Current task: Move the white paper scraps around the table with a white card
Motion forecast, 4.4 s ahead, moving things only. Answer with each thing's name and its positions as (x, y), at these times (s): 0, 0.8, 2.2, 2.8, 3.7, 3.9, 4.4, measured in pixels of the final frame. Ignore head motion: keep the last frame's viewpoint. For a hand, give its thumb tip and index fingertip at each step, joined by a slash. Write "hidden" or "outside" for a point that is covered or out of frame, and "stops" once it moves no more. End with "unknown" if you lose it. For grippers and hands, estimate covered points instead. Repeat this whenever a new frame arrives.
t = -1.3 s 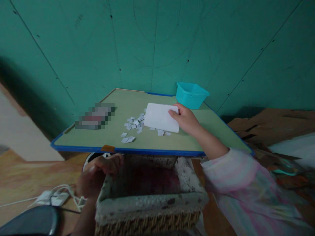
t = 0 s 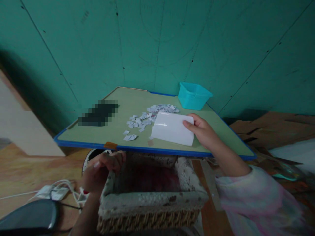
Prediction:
white card: (172, 128) (168, 124) (107, 74) (174, 119) (173, 125) (170, 129) (170, 132)
left hand: (99, 164)/(111, 172) (98, 165)/(110, 172) (52, 186)/(75, 192) (103, 163)/(117, 175) (97, 164)/(109, 171) (102, 163)/(112, 172) (104, 161)/(114, 170)
right hand: (181, 122)/(183, 122) (177, 121)/(177, 120) (119, 71)/(118, 73) (182, 110)/(184, 111) (179, 117)/(179, 116) (177, 120)/(178, 122) (179, 123)/(178, 125)

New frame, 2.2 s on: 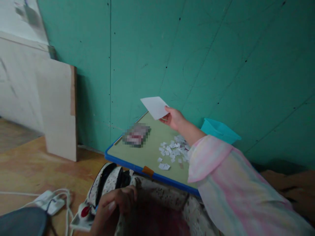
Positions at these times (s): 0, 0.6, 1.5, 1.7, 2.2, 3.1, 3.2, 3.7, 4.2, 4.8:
white card: (156, 107) (207, 156) (206, 163) (203, 167) (203, 170) (200, 170) (201, 171) (206, 176) (216, 157) (216, 158)
pile of white paper scraps: (175, 150) (175, 150) (177, 149) (178, 147) (180, 148) (183, 147) (183, 146) (183, 149) stops
left hand: (114, 205)/(126, 218) (161, 194)/(167, 211) (152, 193)/(156, 203) (153, 192)/(159, 205) (154, 191)/(158, 203) (161, 193)/(165, 203) (164, 193)/(165, 204) (161, 191)/(166, 204) (169, 196)/(174, 211) (161, 198)/(166, 211)
right hand: (165, 107)/(164, 108) (218, 151)/(217, 151) (215, 157)/(212, 155) (213, 160)/(210, 160) (216, 164)/(210, 164) (208, 163)/(206, 163) (209, 164)/(207, 163) (216, 168)/(212, 166) (226, 149)/(223, 149) (226, 149)/(224, 151)

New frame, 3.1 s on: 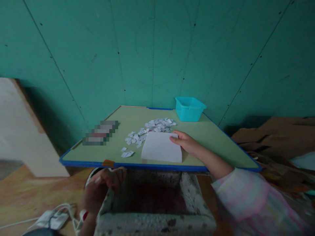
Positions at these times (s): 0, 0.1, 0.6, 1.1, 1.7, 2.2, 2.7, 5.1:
white card: (162, 147) (162, 147) (165, 151) (179, 131) (177, 131) (177, 134) (172, 146) (163, 150)
left hand: (99, 180)/(110, 187) (102, 180)/(111, 188) (102, 178)/(112, 187) (106, 181)/(117, 191) (102, 184)/(111, 194) (102, 184)/(114, 193) (104, 181)/(115, 191) (99, 180)/(109, 188)
right hand: (166, 139)/(169, 138) (166, 139)/(169, 139) (171, 140)/(172, 140) (183, 120)/(185, 122) (182, 121)/(184, 123) (184, 125)/(186, 126) (180, 137)/(182, 139) (169, 141)/(172, 143)

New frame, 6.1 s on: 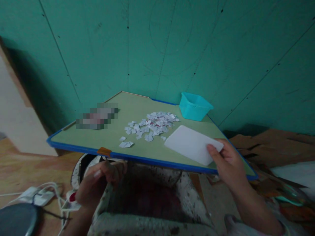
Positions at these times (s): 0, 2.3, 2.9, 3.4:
white card: (193, 145) (180, 119) (178, 122) (180, 125)
pile of white paper scraps: (151, 126) (151, 127) (151, 130) (153, 133)
left hand: (97, 172)/(107, 184) (94, 176)/(102, 188) (97, 180)/(108, 191) (100, 179)/(109, 189)
right hand: (206, 146)/(205, 147) (189, 114)/(190, 117) (186, 115)/(187, 118) (187, 117)/(188, 119)

